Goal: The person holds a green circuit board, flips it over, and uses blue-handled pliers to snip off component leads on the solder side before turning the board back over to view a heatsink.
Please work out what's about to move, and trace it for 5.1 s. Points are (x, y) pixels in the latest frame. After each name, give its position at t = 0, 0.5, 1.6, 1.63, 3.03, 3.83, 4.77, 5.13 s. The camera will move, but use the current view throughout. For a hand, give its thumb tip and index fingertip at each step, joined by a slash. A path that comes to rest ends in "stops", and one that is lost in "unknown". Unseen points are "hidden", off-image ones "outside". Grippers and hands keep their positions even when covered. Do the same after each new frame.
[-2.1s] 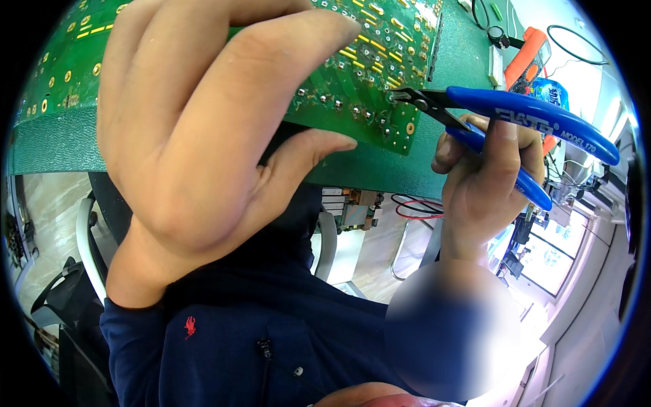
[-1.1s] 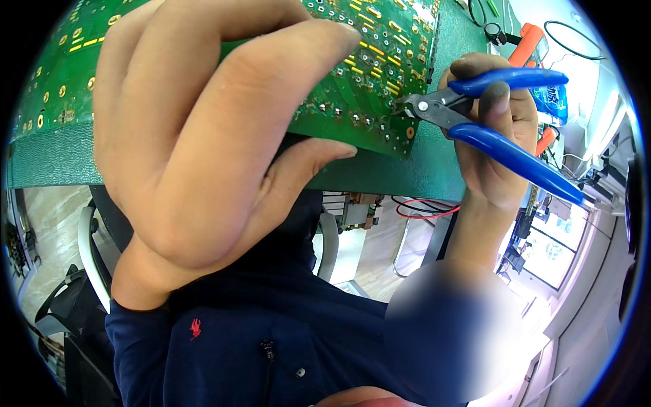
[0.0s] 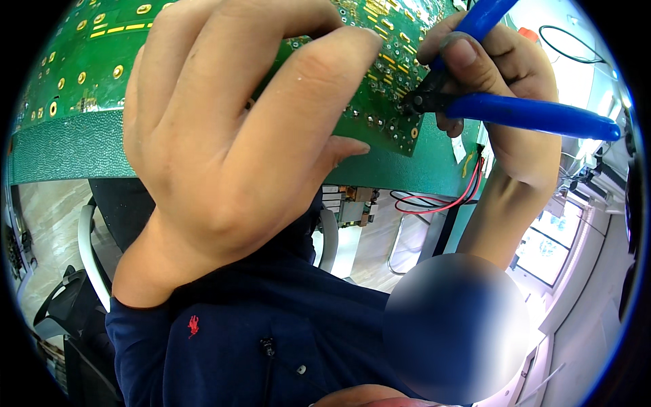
green circuit board: (358, 94) hidden (348, 88) (348, 88) (333, 82) hidden hidden (336, 81)
blue-handled cutting pliers: (458, 81) (457, 67) (464, 93) (464, 94) (460, 100) (462, 109) (463, 109) (466, 125)
right hand: (449, 36)/(425, 45) (433, 25)/(427, 52) (469, 79)/(445, 92) (469, 80)/(444, 92) (476, 84)/(442, 97) (473, 96)/(443, 99) (477, 95)/(446, 105) (474, 112)/(447, 110)

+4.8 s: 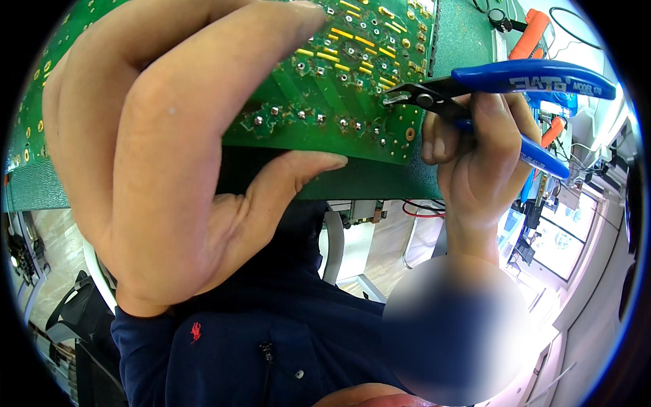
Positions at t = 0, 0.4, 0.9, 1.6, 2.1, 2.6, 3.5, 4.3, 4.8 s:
green circuit board: hidden (293, 79) (295, 81) (288, 82) (292, 81) (292, 80) (290, 79) (327, 89) (327, 87)
blue-handled cutting pliers: (470, 100) (474, 120) (468, 97) (468, 97) (468, 93) (455, 81) (462, 85) (479, 115) (477, 133)
right hand: (486, 80)/(448, 95) (483, 104)/(450, 102) (488, 72)/(447, 90) (488, 73)/(446, 86) (484, 75)/(447, 85) (471, 62)/(433, 72) (478, 63)/(440, 77) (477, 92)/(458, 101) (469, 117)/(448, 98)

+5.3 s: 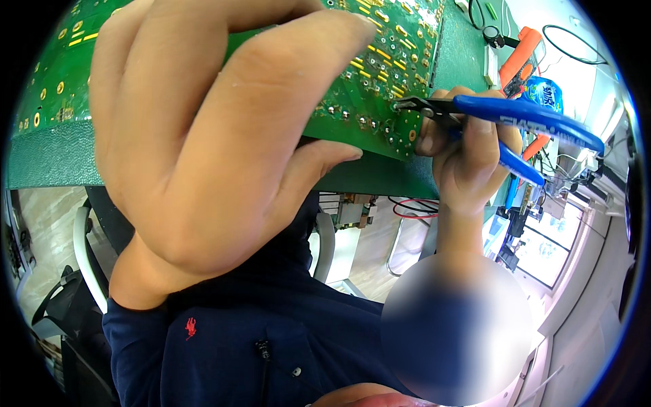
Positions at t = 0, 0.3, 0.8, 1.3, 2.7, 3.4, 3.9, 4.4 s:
green circuit board: (344, 90) (345, 90) (331, 81) (326, 80) (327, 82) (324, 81) (338, 81) (354, 83)
blue-handled cutting pliers: (470, 118) (464, 101) (455, 91) (464, 99) (469, 104) (465, 97) (471, 131) (457, 169)
left hand: (300, 140)/(332, 21) (294, 142)/(318, 21) (305, 143)/(313, 11) (317, 147)/(317, 5) (312, 149)/(308, 8) (315, 149)/(310, 6) (302, 146)/(316, 16) (299, 146)/(337, 25)
right hand: (473, 107)/(443, 93) (471, 84)/(433, 92) (468, 77)/(431, 90) (477, 75)/(435, 88) (488, 83)/(431, 91) (481, 76)/(432, 88) (475, 130)/(449, 111) (425, 144)/(440, 149)

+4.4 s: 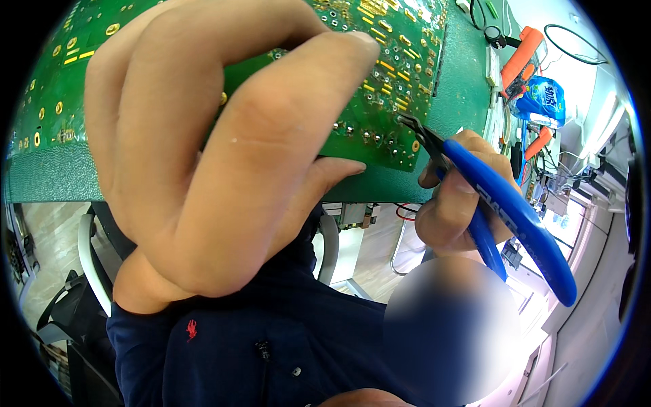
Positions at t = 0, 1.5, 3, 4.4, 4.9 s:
blue-handled cutting pliers: (460, 177) (469, 143) (449, 178) (413, 190) (443, 183)
left hand: (302, 158)/(338, 40) (306, 170)/(306, 38) (307, 166)/(310, 38) (312, 169)/(312, 37) (305, 166)/(322, 46)
right hand: (428, 151)/(443, 158) (470, 142)/(436, 124) (460, 224)/(477, 147) (388, 210)/(435, 180) (433, 201)/(462, 151)

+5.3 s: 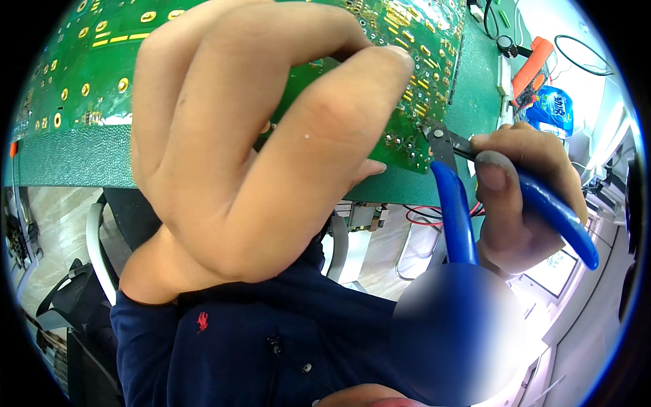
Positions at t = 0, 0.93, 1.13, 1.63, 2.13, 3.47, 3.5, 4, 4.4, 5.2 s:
green circuit board: (403, 102) (384, 105) (385, 101) (362, 101) (352, 98) stops
blue-handled cutting pliers: (468, 173) (415, 188) (410, 189) (406, 191) (426, 191) (402, 192) (407, 192) (474, 165) (451, 182) (427, 192)
left hand: (325, 157)/(375, 64) (321, 155)/(360, 59) (329, 154)/(365, 51) (335, 153)/(356, 43) (332, 152)/(346, 36) (345, 153)/(359, 37) (344, 152)/(358, 36) (341, 158)/(352, 36) (339, 157)/(346, 39) (347, 157)/(354, 35)
right hand: (466, 164)/(481, 136) (394, 187)/(435, 164) (393, 189)/(435, 172) (377, 201)/(421, 176) (394, 211)/(443, 167) (370, 204)/(414, 177) (373, 208)/(418, 176) (466, 173)/(467, 127) (423, 208)/(456, 155) (392, 218)/(435, 172)

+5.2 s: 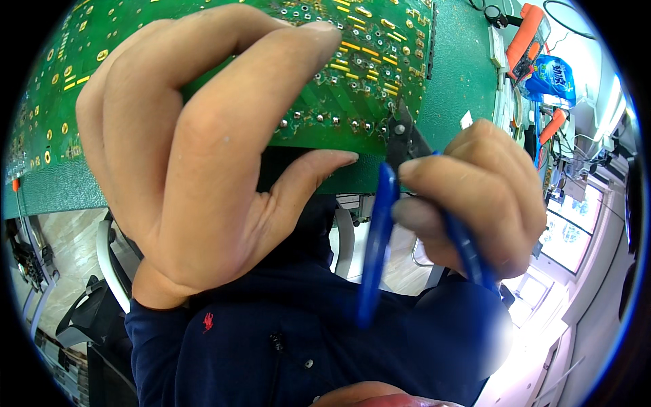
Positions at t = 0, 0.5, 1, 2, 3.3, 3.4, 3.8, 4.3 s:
blue-handled cutting pliers: (411, 179) (437, 167) (411, 178) (435, 169) (454, 156) (444, 163) (437, 172) (465, 149)
left hand: (323, 149)/(291, 19) (308, 155)/(280, 31) (315, 152)/(283, 19) (318, 153)/(285, 20) (319, 151)/(280, 19) (316, 151)/(281, 23) stops
right hand: (373, 212)/(418, 156) (427, 222)/(440, 146) (383, 218)/(406, 167) (413, 220)/(423, 161) (442, 193)/(464, 136) (435, 207)/(460, 146) (407, 222)/(443, 171) (478, 199)/(472, 111)

